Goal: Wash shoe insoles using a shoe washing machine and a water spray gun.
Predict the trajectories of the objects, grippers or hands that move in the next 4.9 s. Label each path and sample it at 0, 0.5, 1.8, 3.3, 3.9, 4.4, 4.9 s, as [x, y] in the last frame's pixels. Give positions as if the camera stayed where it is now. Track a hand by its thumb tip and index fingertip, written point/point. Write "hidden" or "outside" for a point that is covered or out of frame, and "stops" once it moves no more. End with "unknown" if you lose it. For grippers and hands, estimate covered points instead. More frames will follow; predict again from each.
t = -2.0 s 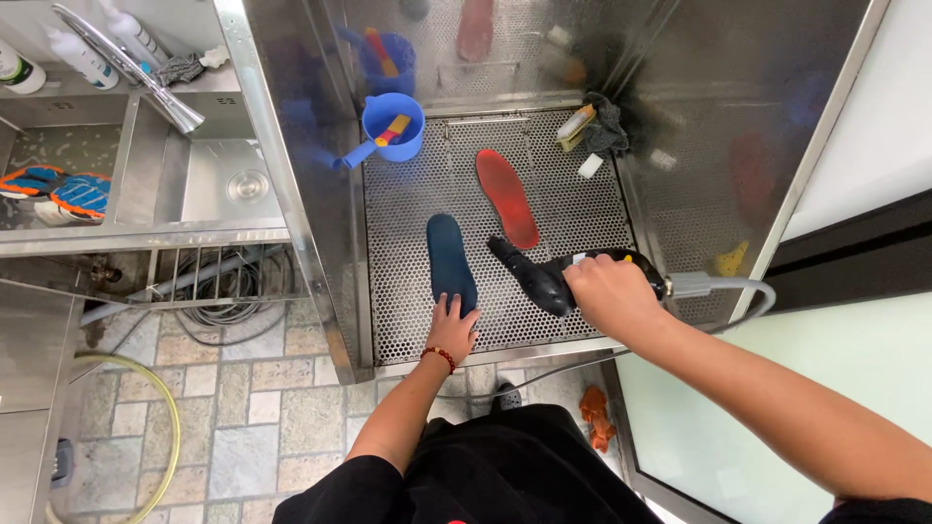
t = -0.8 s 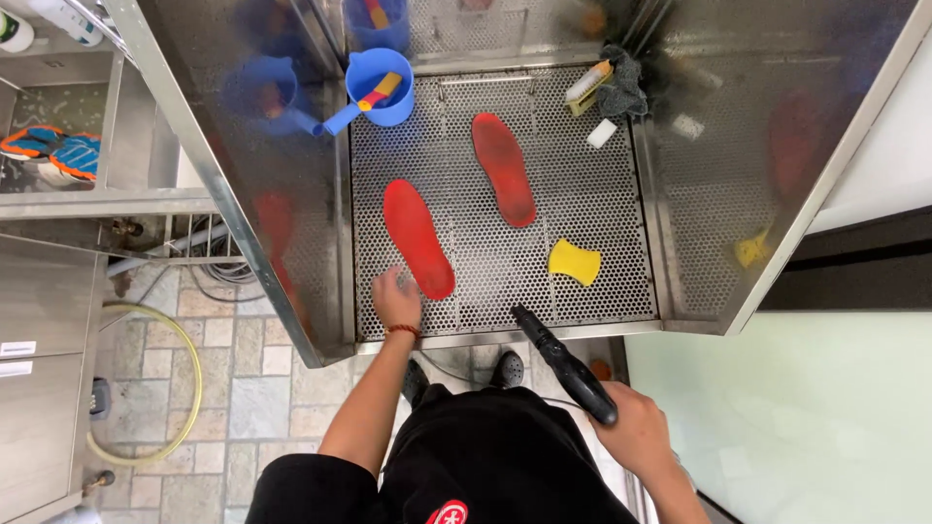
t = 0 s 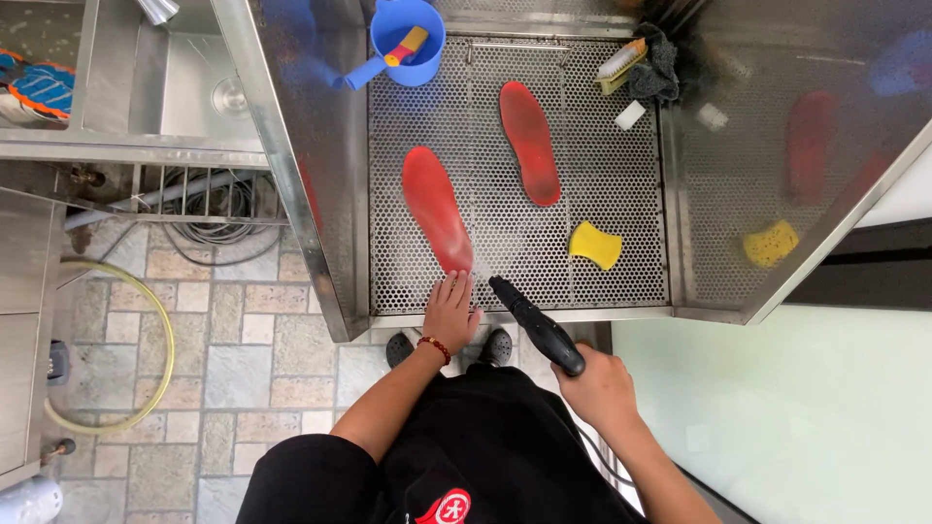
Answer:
black water spray gun: [546, 333] [525, 309] [518, 326] [523, 310] [481, 273] [475, 237] [504, 249]
red insole with dark blue underside: [437, 213] [429, 211] [423, 219] [417, 214] [413, 219] [420, 229] [422, 237]
left hand: [478, 310]/[467, 277] [477, 311]/[462, 277] [476, 306]/[465, 285] [475, 305]/[460, 277] [479, 312]/[466, 277] [475, 320]/[465, 275] [450, 317]/[447, 285]
right hand: [555, 364]/[568, 368] [535, 337]/[548, 339] [528, 359]/[537, 358] [529, 341]/[541, 343] [488, 299]/[500, 296] [482, 262]/[495, 256] [512, 278]/[522, 272]

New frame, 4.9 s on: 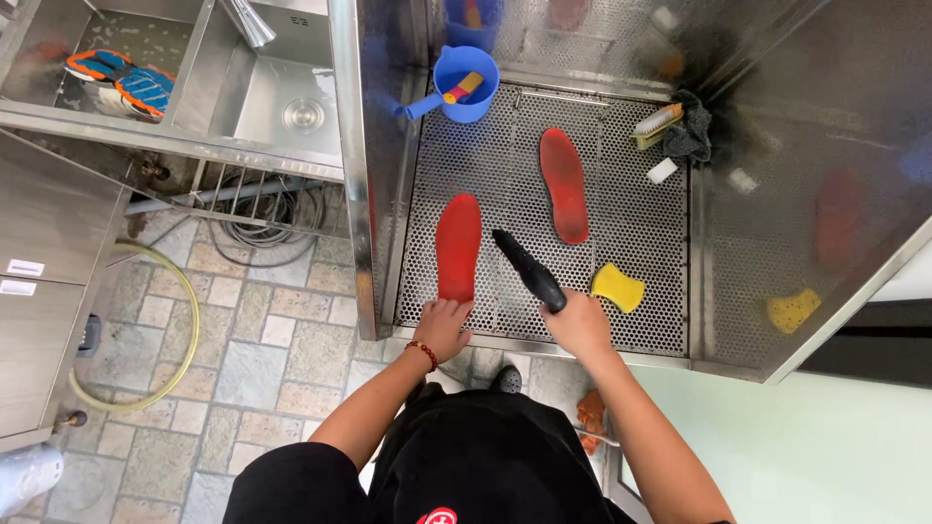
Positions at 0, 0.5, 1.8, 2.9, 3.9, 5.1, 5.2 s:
black water spray gun: [539, 279] [528, 276] [480, 267] [505, 269] [515, 287] [525, 278] [525, 280]
red insole with dark blue underside: [457, 250] [458, 253] [452, 247] [465, 246] [481, 237] [457, 227] [452, 222]
left hand: [469, 333]/[471, 301] [467, 317]/[466, 284] [467, 318]/[473, 296] [477, 327]/[480, 295] [472, 302]/[463, 300] [444, 264]/[448, 245] [438, 257]/[447, 234]
right hand: [542, 309]/[551, 305] [559, 291]/[560, 288] [505, 268]/[508, 266] [532, 269]/[536, 265] [539, 279]/[547, 280] [560, 284]/[561, 283] [563, 286]/[565, 287]

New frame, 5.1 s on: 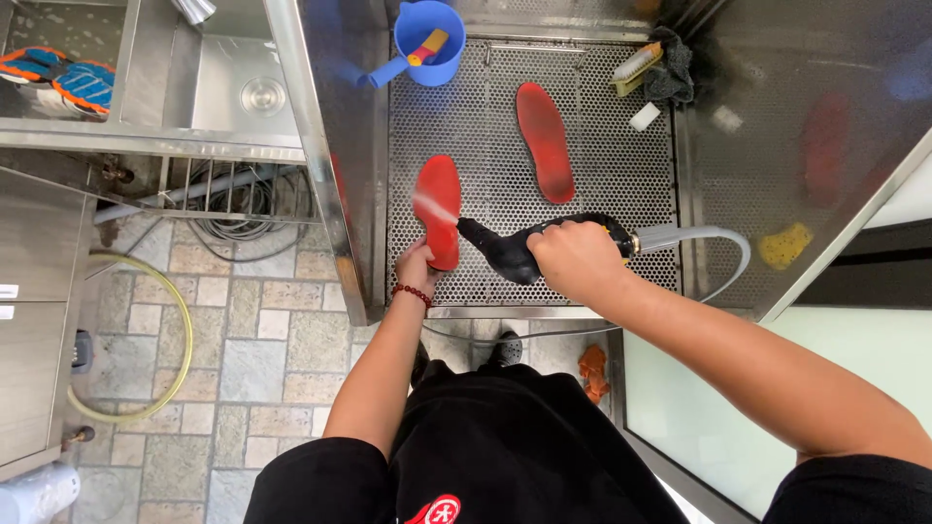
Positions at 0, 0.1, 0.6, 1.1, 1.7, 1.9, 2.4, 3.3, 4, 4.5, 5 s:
black water spray gun: [513, 256] [513, 258] [514, 281] [571, 283] [594, 324] [598, 329] [593, 330] [509, 230] [483, 245] [474, 233] [471, 220]
red insole with dark blue underside: [438, 213] [432, 209] [436, 178] [430, 155] [421, 186] [415, 194] [455, 192] [453, 202] stops
left hand: [431, 253]/[432, 232] [424, 248]/[429, 222] [410, 206]/[419, 189] [407, 195]/[399, 189] [440, 209]/[440, 185] [427, 205]/[421, 182] [442, 207]/[440, 174] [465, 263]/[480, 242] [466, 264]/[483, 249] [462, 267]/[486, 241] [467, 259]/[484, 240]
right hand: [549, 256]/[549, 255] [553, 258]/[554, 258] [552, 285]/[553, 282] [603, 310]/[606, 293] [616, 355]/[612, 333] [619, 360]/[615, 341] [613, 358]/[612, 344] [537, 230]/[542, 226] [513, 242]/[516, 234] [505, 234]/[509, 226] [501, 221]/[505, 213]

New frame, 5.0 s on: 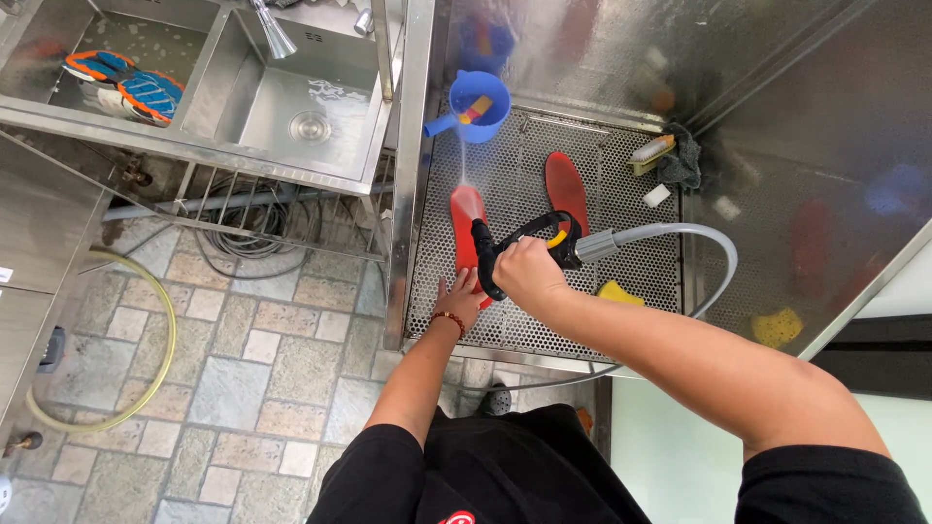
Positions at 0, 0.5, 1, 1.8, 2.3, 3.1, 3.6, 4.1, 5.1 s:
black water spray gun: [489, 265] [493, 268] [570, 298] [663, 393] [661, 403] [653, 353] [641, 344] [633, 344] [626, 343]
red insole with dark blue underside: [466, 243] [465, 245] [465, 244] [515, 229] [459, 264] [454, 251] stops
red insole with dark stains: [566, 198] [566, 198] [566, 198] [566, 198] [566, 198] [571, 228] [553, 227] [557, 222] [548, 221]
left hand: [476, 303]/[496, 287] [465, 305]/[491, 288] [483, 306]/[477, 289] [508, 213]/[508, 188] [473, 229]/[481, 223] [538, 299]/[553, 278] [536, 312]/[545, 280] [538, 312]/[551, 276] [532, 315]/[543, 274]
right hand: [519, 270]/[524, 263] [523, 273]/[528, 271] [606, 323]/[604, 314] [664, 431]/[668, 422] [662, 432]/[672, 417] [654, 378]/[660, 375] [633, 367]/[639, 372] [617, 361]/[617, 377] [611, 360]/[616, 382]

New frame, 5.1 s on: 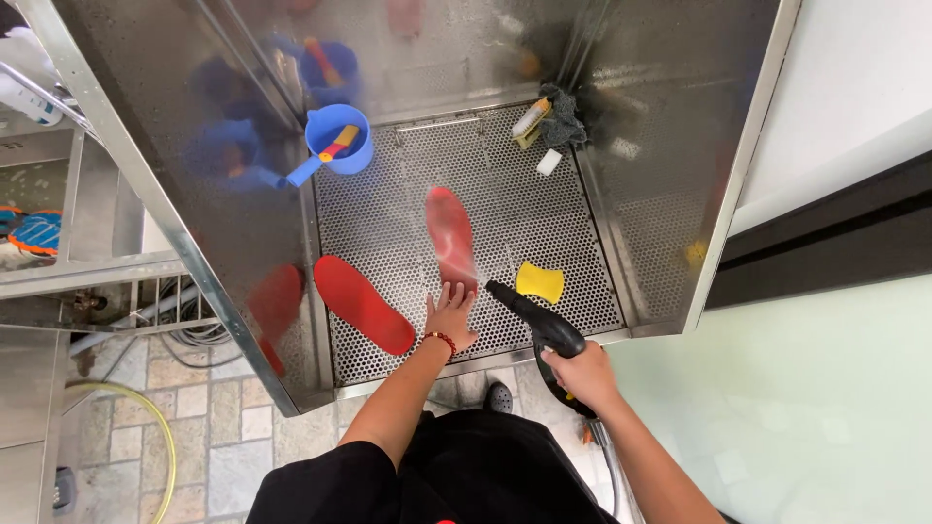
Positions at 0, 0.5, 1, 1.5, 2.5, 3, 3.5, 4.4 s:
black water spray gun: [553, 332] [552, 282] [539, 285] [489, 303] [461, 278] [454, 253] [450, 248] [492, 296]
right hand: [545, 355]/[559, 375] [540, 305]/[546, 311] [535, 312]/[552, 316] [520, 307]/[524, 305] [488, 275]/[491, 269] [479, 246]/[484, 242] [478, 242]/[480, 237] [521, 290]/[522, 285]

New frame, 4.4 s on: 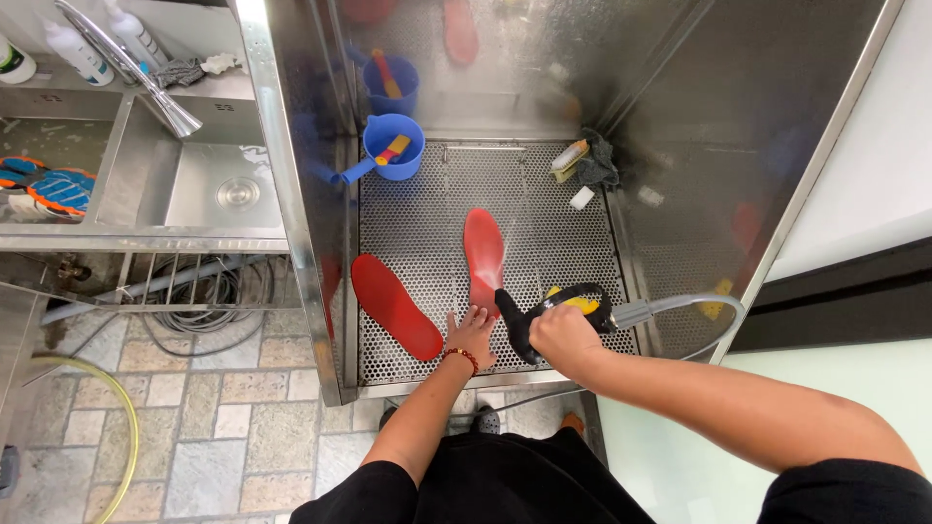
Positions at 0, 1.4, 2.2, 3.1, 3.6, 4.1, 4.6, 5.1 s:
black water spray gun: [521, 330] [525, 300] [527, 285] [515, 277] [521, 277] [522, 263] [538, 322] [543, 322]
right hand: [551, 335]/[553, 330] [558, 307]/[559, 304] [555, 292]/[559, 291] [545, 282]/[549, 281] [550, 282]/[554, 281] [552, 267]/[555, 267] [571, 322]/[574, 324] [579, 325]/[581, 325]

